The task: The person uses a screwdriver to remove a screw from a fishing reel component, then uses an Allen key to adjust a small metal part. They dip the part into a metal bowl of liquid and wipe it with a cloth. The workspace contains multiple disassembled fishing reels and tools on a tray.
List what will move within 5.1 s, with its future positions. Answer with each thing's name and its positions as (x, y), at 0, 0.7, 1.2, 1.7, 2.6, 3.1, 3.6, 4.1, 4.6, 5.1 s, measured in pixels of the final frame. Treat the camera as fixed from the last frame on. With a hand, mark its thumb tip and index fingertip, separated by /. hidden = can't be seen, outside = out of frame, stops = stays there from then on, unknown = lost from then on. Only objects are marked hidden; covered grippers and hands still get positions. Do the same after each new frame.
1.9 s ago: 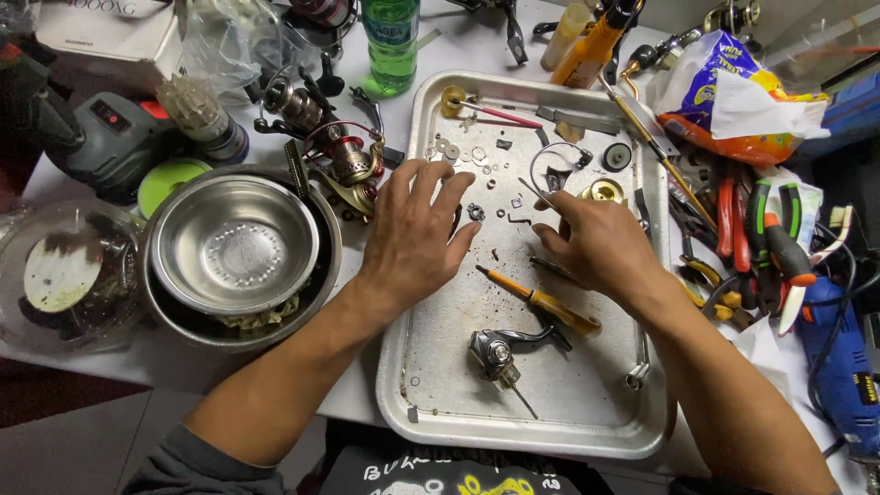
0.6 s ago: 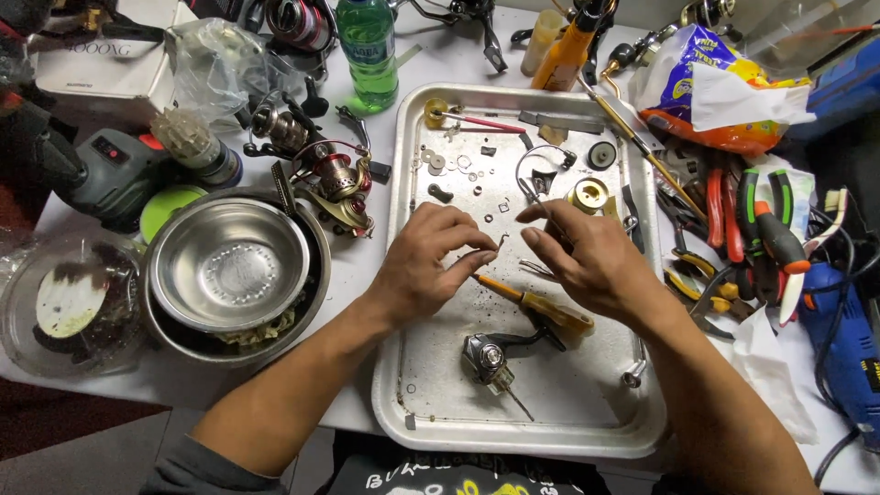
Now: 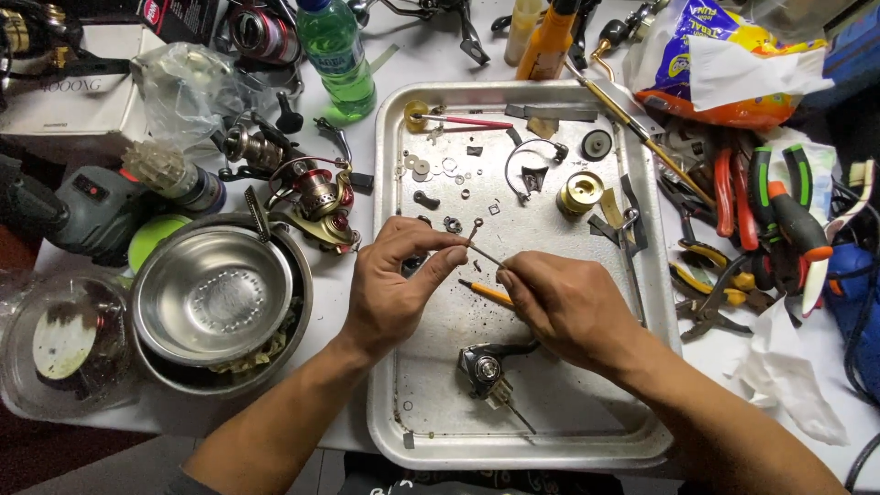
small bent metal lever: (474, 230) (476, 276) (472, 290) (472, 292) (409, 365) (402, 364) (401, 368) (404, 376) (402, 360) (402, 370)
thin red-handled screwdriver: (492, 258) (499, 266) (494, 286) (492, 289) (430, 359) (421, 357) (419, 360) (422, 370) (426, 348) (420, 364)
left hand: (460, 252)/(464, 243) (465, 270)/(470, 266) (460, 280)/(468, 281) (464, 281)/(472, 285) (397, 346)/(408, 351) (388, 351)/(395, 354) (388, 352)/(394, 357) (394, 353)/(399, 363) (386, 351)/(394, 364) (394, 368)/(396, 393)
right hand: (506, 272)/(505, 285) (516, 274)/(504, 270) (514, 292)/(500, 288) (509, 296)/(500, 297) (453, 368)/(458, 371) (446, 362)/(451, 364) (441, 360)/(446, 360) (442, 368)/(447, 367) (441, 349)/(442, 345) (433, 351)/(446, 349)

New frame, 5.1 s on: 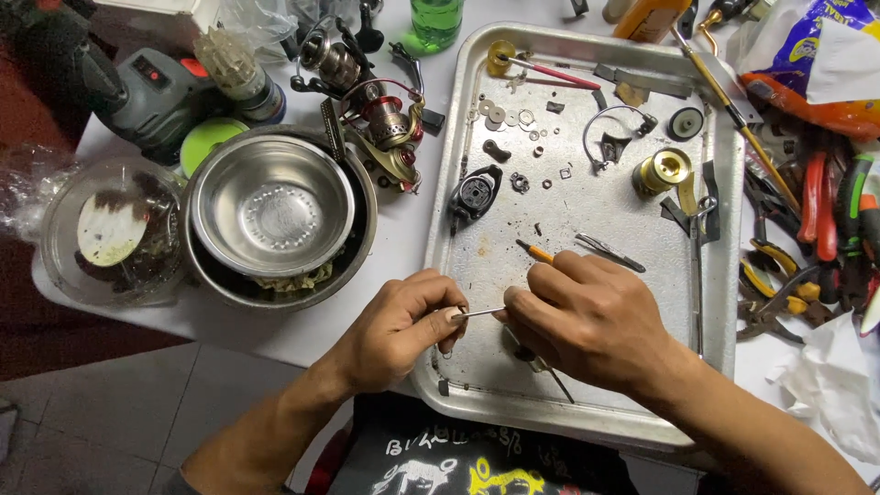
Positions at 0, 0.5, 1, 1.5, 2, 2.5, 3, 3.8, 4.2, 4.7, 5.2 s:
small bent metal lever: (455, 318) (462, 296) (456, 305) (459, 308) (460, 310) (462, 311) (462, 317) (460, 320) (461, 324) (459, 315) (456, 314)
left hand: (463, 311)/(458, 337) (456, 315)/(453, 340) (451, 328)/(456, 349) (450, 326)/(456, 344) (453, 331)/(454, 353) (464, 335)/(454, 350) (463, 342)/(454, 353) (462, 342)/(457, 355) (463, 348)/(457, 362) (454, 332)/(438, 357) (454, 338)/(455, 347)
right hand: (506, 301)/(517, 302) (500, 314)/(521, 317) (499, 316)/(523, 328) (495, 325)/(522, 338) (498, 324)/(525, 337) (500, 326)/(529, 334) (502, 321)/(531, 334) (495, 326)/(532, 341) (507, 310)/(537, 331) (497, 321)/(541, 339) (500, 311)/(539, 334)

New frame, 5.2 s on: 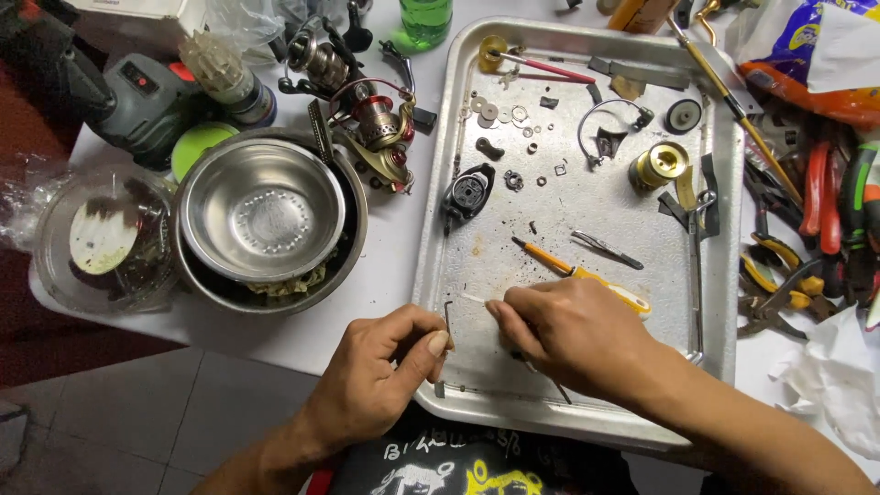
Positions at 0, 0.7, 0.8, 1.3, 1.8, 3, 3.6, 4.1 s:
small bent metal lever: (447, 316) (447, 305) (436, 313) (231, 184) (227, 178) (471, 163) (472, 137) (473, 137)
thin red-handled screwdriver: (478, 300) (512, 270) (540, 252) (633, 223) (635, 233) hidden (670, 293) (670, 293)
small perforated steel bowl: (261, 210) (261, 210) (261, 210) (261, 210) (272, 209) (522, 202) (511, 164) (514, 167)
yellow screwdriver: (582, 274) (582, 274) (582, 274) (582, 274) (582, 274) (647, 331) (630, 301) (630, 301)
left hand: (445, 341)/(447, 350) (438, 322)/(446, 342) (433, 334)/(436, 344) (226, 197)/(222, 193) (218, 190)/(216, 180) (457, 166)/(456, 158) (463, 140)/(459, 132) (463, 141)/(459, 134)
right hand: (494, 312)/(534, 335) (527, 281)/(550, 296) (549, 258)/(564, 266) (632, 238)/(656, 249) (622, 246)/(648, 239) (589, 274)/(567, 240) (602, 234)/(609, 236) (653, 274)/(665, 271)

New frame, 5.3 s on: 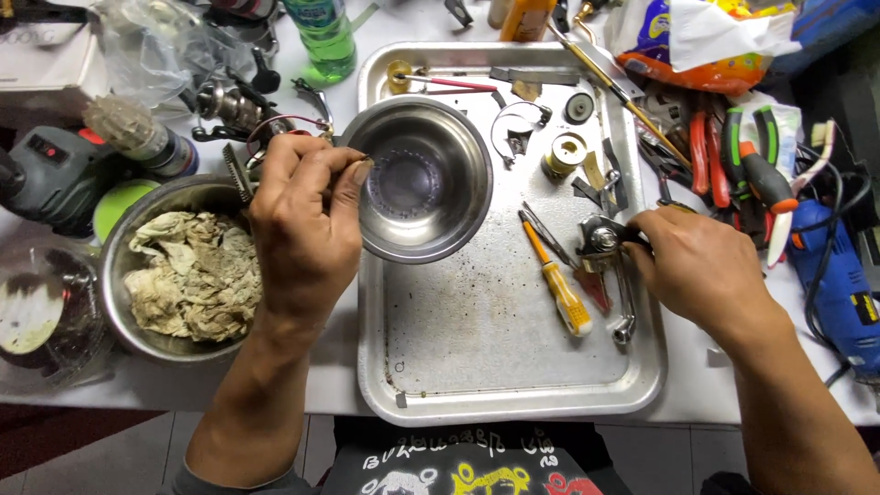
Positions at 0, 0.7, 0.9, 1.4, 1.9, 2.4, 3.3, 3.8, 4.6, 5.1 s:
small bent metal lever: (369, 159) (373, 162) (368, 158) (320, 147) (328, 153) (326, 152) (326, 152) (328, 153) (326, 158) (337, 158)
small perforated steel bowl: (411, 179) (417, 184) (414, 180) (381, 158) (385, 163) (385, 162) (383, 164) (385, 165) (386, 169) (395, 171)
crumpled white tissue: hidden (752, 313) (751, 292) (407, 334) (497, 235) hidden hidden hidden (490, 312) (476, 356)
left hand: (357, 160)/(357, 159) (363, 161)/(357, 159) (359, 159)/(354, 155) (307, 149)/(312, 148) (315, 154)/(317, 154) (312, 157)/(315, 154) (311, 156)/(315, 154) (312, 156)/(316, 155) (313, 161)/(314, 156) (321, 161)/(325, 159)
right hand: (627, 251)/(636, 233) (756, 332)/(770, 316) (766, 289)/(768, 290) (433, 345)/(421, 338) (565, 338)/(496, 243) (528, 284)/(492, 256) (464, 259)/(450, 253) (443, 234)/(442, 220) (512, 292)/(505, 294) (503, 353)/(489, 355)

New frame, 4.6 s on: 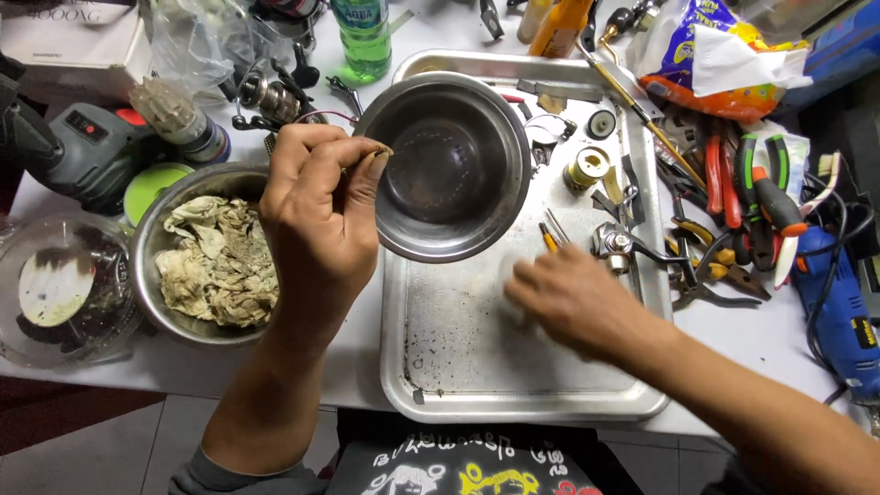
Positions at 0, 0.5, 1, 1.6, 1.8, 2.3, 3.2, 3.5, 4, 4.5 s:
small bent metal lever: (386, 151) (397, 153) (397, 154) (400, 156) (401, 157) (401, 158) (408, 162) (416, 162) (460, 205) (461, 210)
small perforated steel bowl: (439, 166) (447, 170) (446, 169) (450, 173) (451, 173) (452, 174) (457, 178) (464, 186) (488, 244) (492, 273)
crumpled white tissue: (514, 313) (499, 356) (489, 296) (509, 335) (514, 346) (462, 328) (492, 347) (605, 313) (738, 276) (725, 317)
left hand: (376, 154)/(374, 149) (383, 154)/(383, 153) (383, 156)/(383, 154) (388, 156)/(387, 157) (389, 157)/(388, 158) (388, 158)/(388, 156) (394, 161)/(397, 162) (409, 163)/(408, 159) (456, 213)/(453, 208) (475, 243)/(468, 238)
right hand: (531, 297)/(524, 298) (521, 356)/(507, 356) (500, 283)/(475, 267) (537, 245)/(506, 240) (525, 345)/(515, 338) (477, 331)/(450, 309) (504, 343)/(493, 337) (591, 329)/(608, 313) (757, 280)/(746, 271) (729, 319)/(728, 286)

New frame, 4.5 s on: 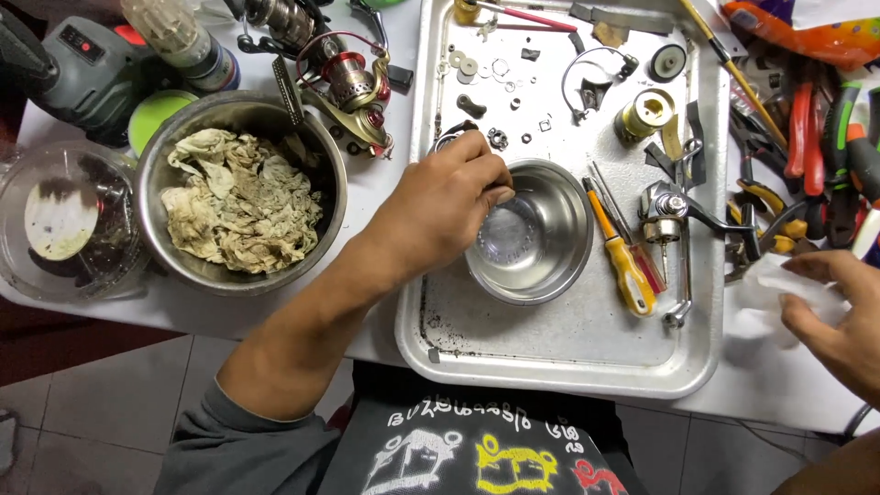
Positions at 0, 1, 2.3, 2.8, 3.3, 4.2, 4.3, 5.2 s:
small bent metal lever: (495, 155) (497, 166) (499, 163) (499, 161) (499, 163) (488, 133) (483, 122) (480, 118)
tiny square metal clip: (435, 322) hidden (571, 293) (585, 309) hidden hidden hidden hidden
left hand: (507, 196)/(500, 189) (480, 170)/(476, 163) (495, 168)/(480, 161) (493, 163)/(480, 158) (493, 166)/(480, 160) (476, 137)/(465, 134) (471, 128)/(459, 122) (473, 118)/(464, 108)
right hand: (787, 297)/(792, 261) (459, 334)/(446, 326) (597, 316)/(572, 294) (604, 327)/(586, 311) (616, 314)/(591, 309) (584, 348)/(582, 353) (560, 329)/(556, 329) (560, 262)/(554, 250)

